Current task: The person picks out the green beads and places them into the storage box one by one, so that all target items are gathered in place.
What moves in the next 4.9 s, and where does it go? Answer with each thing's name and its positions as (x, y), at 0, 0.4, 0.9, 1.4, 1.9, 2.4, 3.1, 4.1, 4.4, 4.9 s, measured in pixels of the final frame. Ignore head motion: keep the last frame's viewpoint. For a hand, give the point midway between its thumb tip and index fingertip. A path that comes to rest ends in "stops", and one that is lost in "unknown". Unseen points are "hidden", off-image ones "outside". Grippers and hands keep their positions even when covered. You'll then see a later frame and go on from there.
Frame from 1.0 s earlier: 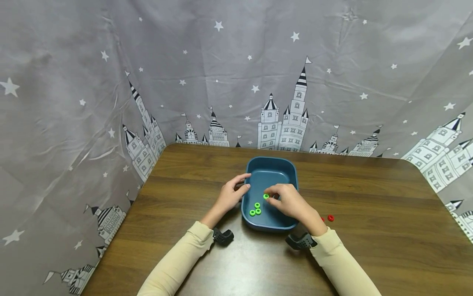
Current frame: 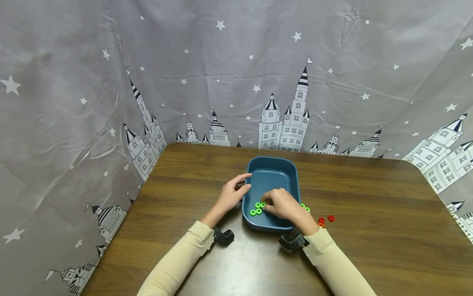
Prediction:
right hand: (254, 205) (254, 207) (253, 207) (255, 202) (282, 188) (299, 200) (303, 215) (300, 223) (301, 222) (301, 219)

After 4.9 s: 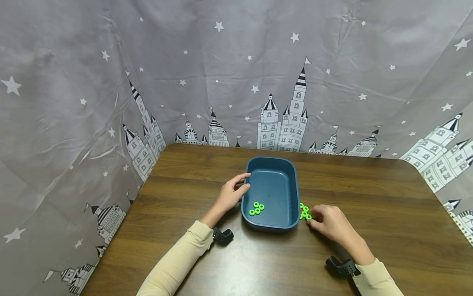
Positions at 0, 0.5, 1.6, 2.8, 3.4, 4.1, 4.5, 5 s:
green ring bead: (308, 217) (309, 210) (280, 191) (264, 198) (264, 203) (260, 206) stops
right hand: (300, 218) (301, 210) (271, 192) (255, 198) (256, 203) (253, 206) (253, 206) (256, 197)

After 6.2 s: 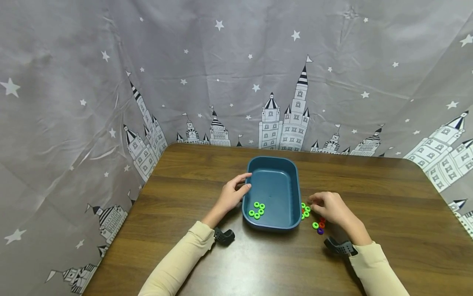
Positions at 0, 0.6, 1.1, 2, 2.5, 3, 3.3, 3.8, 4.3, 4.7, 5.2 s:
green ring bead: (307, 209) (307, 209) (307, 208) (309, 205) (308, 195) (299, 188) (293, 187) (277, 190) (271, 195) (269, 196) (267, 200)
right hand: (300, 203) (299, 208) (298, 210) (299, 205) (299, 195) (290, 189) (283, 187) (267, 190) (260, 195) (259, 197) (256, 201)

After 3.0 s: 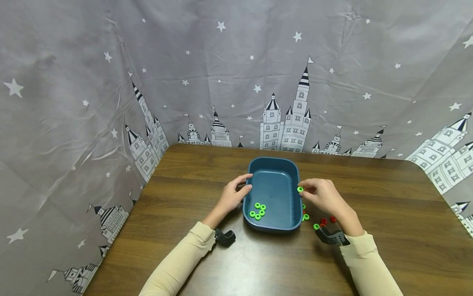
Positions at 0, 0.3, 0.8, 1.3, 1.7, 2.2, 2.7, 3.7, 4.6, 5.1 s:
green ring bead: (300, 189) (294, 188) (278, 191) (272, 196) (270, 197) (268, 201) (267, 203) (264, 207) stops
right hand: (291, 190) (284, 188) (268, 191) (261, 196) (259, 198) (257, 201) (259, 205) (256, 207) (256, 206) (265, 192)

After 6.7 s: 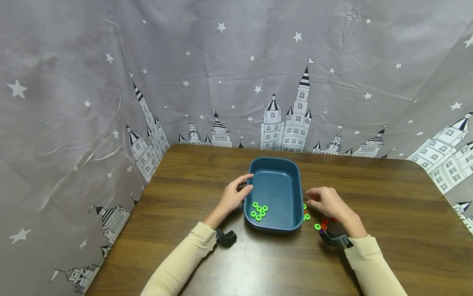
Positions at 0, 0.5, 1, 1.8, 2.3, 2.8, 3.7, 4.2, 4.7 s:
green ring bead: (305, 206) (305, 206) (304, 207) (304, 204) (309, 194) (305, 187) (281, 191) (275, 195) (271, 200)
right hand: (297, 199) (294, 203) (295, 208) (294, 205) (299, 194) (296, 187) (271, 191) (264, 195) (260, 200)

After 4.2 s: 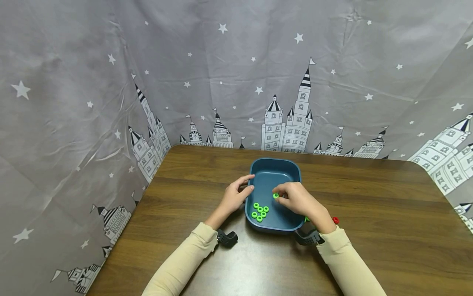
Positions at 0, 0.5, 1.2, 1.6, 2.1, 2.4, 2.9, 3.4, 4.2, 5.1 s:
green ring bead: (276, 196) (272, 200) (269, 204) stops
right hand: (265, 196) (261, 200) (259, 204) (260, 206) (258, 206) (257, 206) (258, 205) (271, 190) (301, 202) (297, 216)

